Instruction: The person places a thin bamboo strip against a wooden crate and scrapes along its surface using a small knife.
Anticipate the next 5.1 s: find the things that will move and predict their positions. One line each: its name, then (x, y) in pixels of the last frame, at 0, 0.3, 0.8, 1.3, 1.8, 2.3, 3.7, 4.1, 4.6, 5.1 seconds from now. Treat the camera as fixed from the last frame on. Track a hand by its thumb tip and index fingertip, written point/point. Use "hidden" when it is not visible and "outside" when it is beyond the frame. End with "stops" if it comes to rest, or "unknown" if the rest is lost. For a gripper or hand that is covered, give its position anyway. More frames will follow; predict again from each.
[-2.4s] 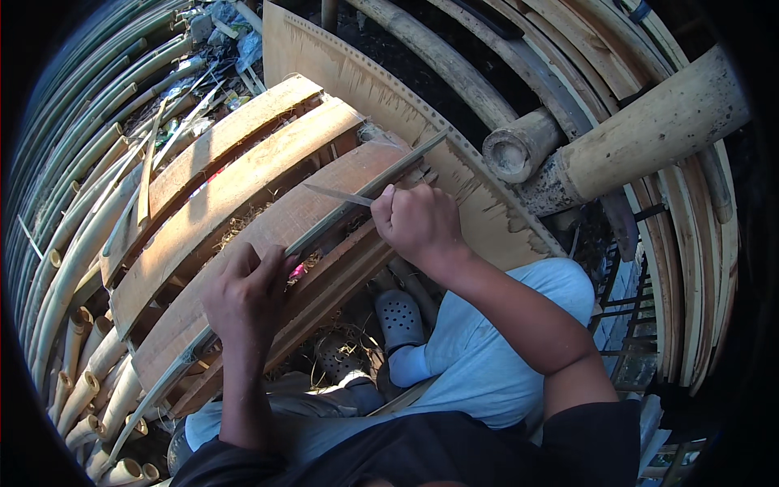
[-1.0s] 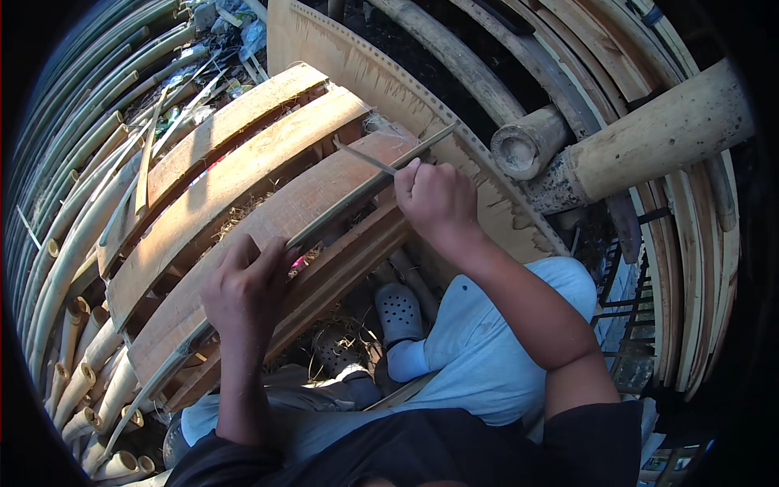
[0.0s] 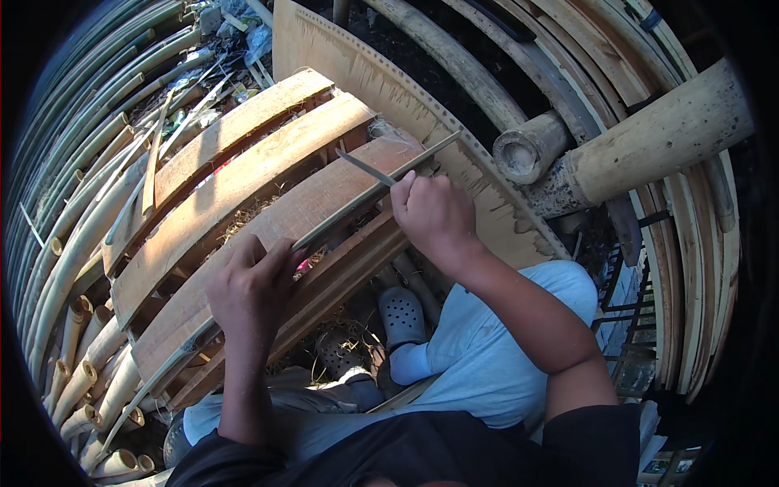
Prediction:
thin bamboo strip: (296, 245) (299, 243) (295, 245) (283, 254) (274, 254) (276, 254) (279, 247) stops
small knife with pink handle: (387, 180) (430, 143) (398, 167) (390, 177) (416, 149) (400, 182) (369, 186) (376, 168) (330, 209) (332, 196)
left hand: (298, 254)/(284, 250) (298, 251)/(283, 249) (296, 253)/(282, 249) (276, 270)/(265, 260) (259, 273)/(250, 260) (263, 271)/(254, 258) (283, 256)/(265, 260) (287, 253)/(270, 255) (288, 254)/(269, 259) (287, 247)/(268, 252)
right hand: (411, 170)/(422, 199) (440, 146)/(446, 178) (420, 164)/(429, 195) (408, 168)/(418, 199) (413, 164)/(430, 185) (416, 189)/(429, 202) (377, 193)/(398, 205) (371, 186)/(393, 197) (346, 207)/(372, 217) (335, 208)/(363, 215)

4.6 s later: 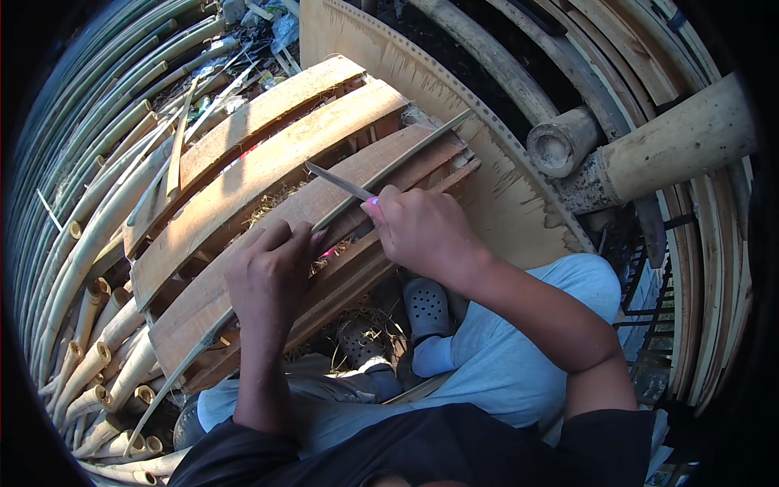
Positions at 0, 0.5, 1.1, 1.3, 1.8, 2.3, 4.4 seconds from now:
small knife with pink handle: (363, 195) (365, 181) (368, 181) (359, 202) (396, 158) (372, 181) (416, 149)
right hand: (379, 192)/(404, 204) (368, 193)/(395, 202) (371, 193)/(399, 201) (371, 198)/(399, 207) (397, 169)/(420, 188) (379, 187)/(407, 201) (428, 145)/(441, 175)

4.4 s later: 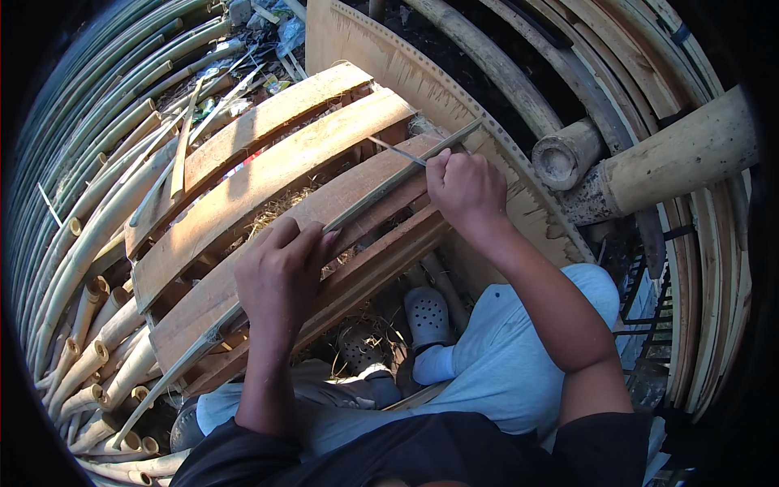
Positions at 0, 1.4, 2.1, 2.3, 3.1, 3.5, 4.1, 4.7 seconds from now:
small knife with pink handle: (419, 161) (407, 167) (397, 182) (411, 163) (388, 192) (398, 179) (386, 189) (423, 154)
right hand: (430, 157)/(443, 186) (423, 166)/(434, 194) (423, 167)/(435, 192) (431, 160)/(441, 186) (422, 167)/(432, 196) (431, 158)/(442, 186) (414, 172)/(429, 198) (431, 157)/(444, 184)

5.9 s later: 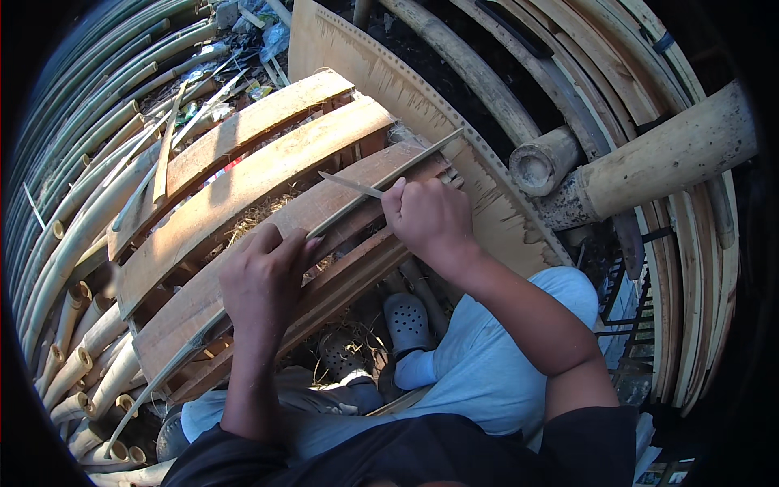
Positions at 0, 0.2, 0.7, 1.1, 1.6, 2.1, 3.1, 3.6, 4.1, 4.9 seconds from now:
small knife with pink handle: (375, 192) (429, 143) (389, 171) (405, 161) (392, 187) (417, 160) (377, 188) (369, 202) (414, 150) (379, 207)
right hand: (409, 171)/(420, 197) (443, 143)/(450, 171) (418, 163)/(429, 189) (433, 154)/(439, 183) (404, 184)/(423, 209) (407, 179)/(422, 198) (384, 199)/(405, 216) (373, 208)/(395, 221) (412, 166)/(426, 183) (391, 204)/(410, 214)

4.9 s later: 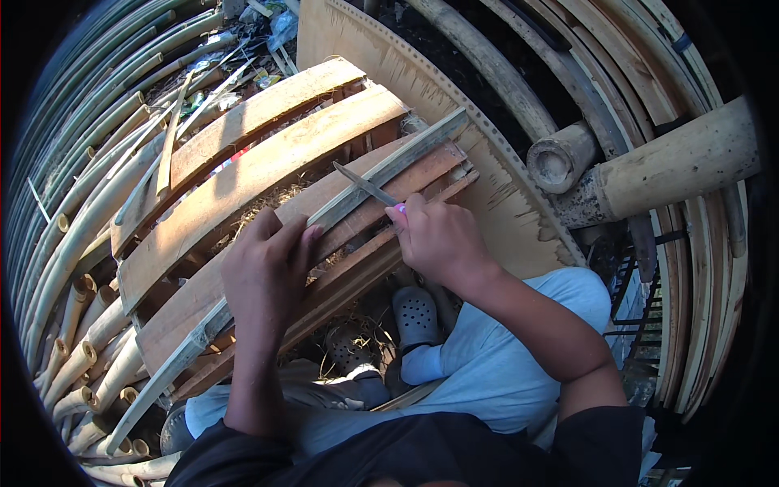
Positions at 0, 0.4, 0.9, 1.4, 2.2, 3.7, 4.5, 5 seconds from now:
small knife with pink handle: (389, 201) (394, 191) (389, 196) (385, 200) (396, 189) (460, 134) (438, 145) (468, 133)
right hand: (402, 198)/(421, 208) (401, 196)/(423, 206) (401, 195)/(422, 206) (402, 198)/(423, 207) (409, 187)/(429, 202) (456, 150)/(465, 170) (454, 152)/(462, 170) (464, 146)/(470, 162)

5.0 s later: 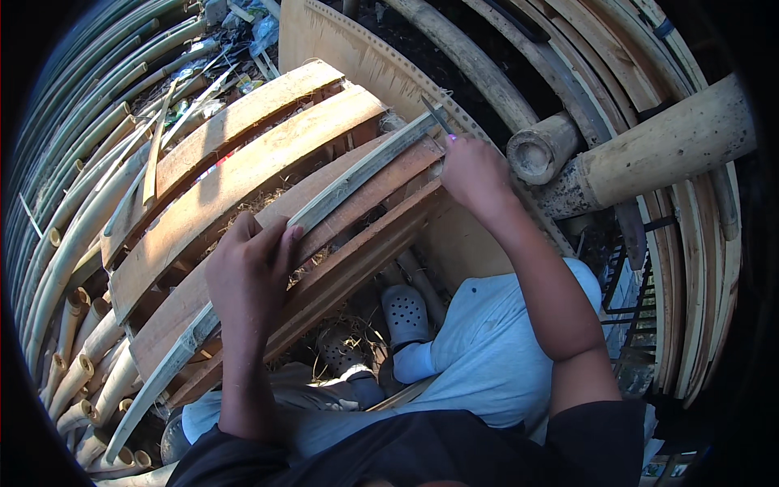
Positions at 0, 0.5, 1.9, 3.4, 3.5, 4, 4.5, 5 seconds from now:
thin bamboo strip: (293, 226) (290, 228) (256, 262) (257, 274) (263, 273) (271, 270) (268, 265) (268, 264)
small knife with pink handle: (447, 130) (407, 145) (448, 126) (396, 136) (354, 189) (380, 167) (378, 179) (354, 195)
left hand: (296, 230)/(282, 231) (294, 232)/(280, 233) (251, 287)/(242, 273) (263, 281)/(248, 276) (265, 281)/(252, 277) (275, 278)/(264, 271) (272, 272)/(259, 268) (269, 266)/(253, 269)
right hand: (442, 143)/(450, 159) (425, 152)/(436, 164) (441, 136)/(456, 147) (410, 143)/(416, 157) (372, 191)/(390, 203) (367, 195)/(393, 199) (378, 192)/(401, 201) (369, 194)/(393, 202)

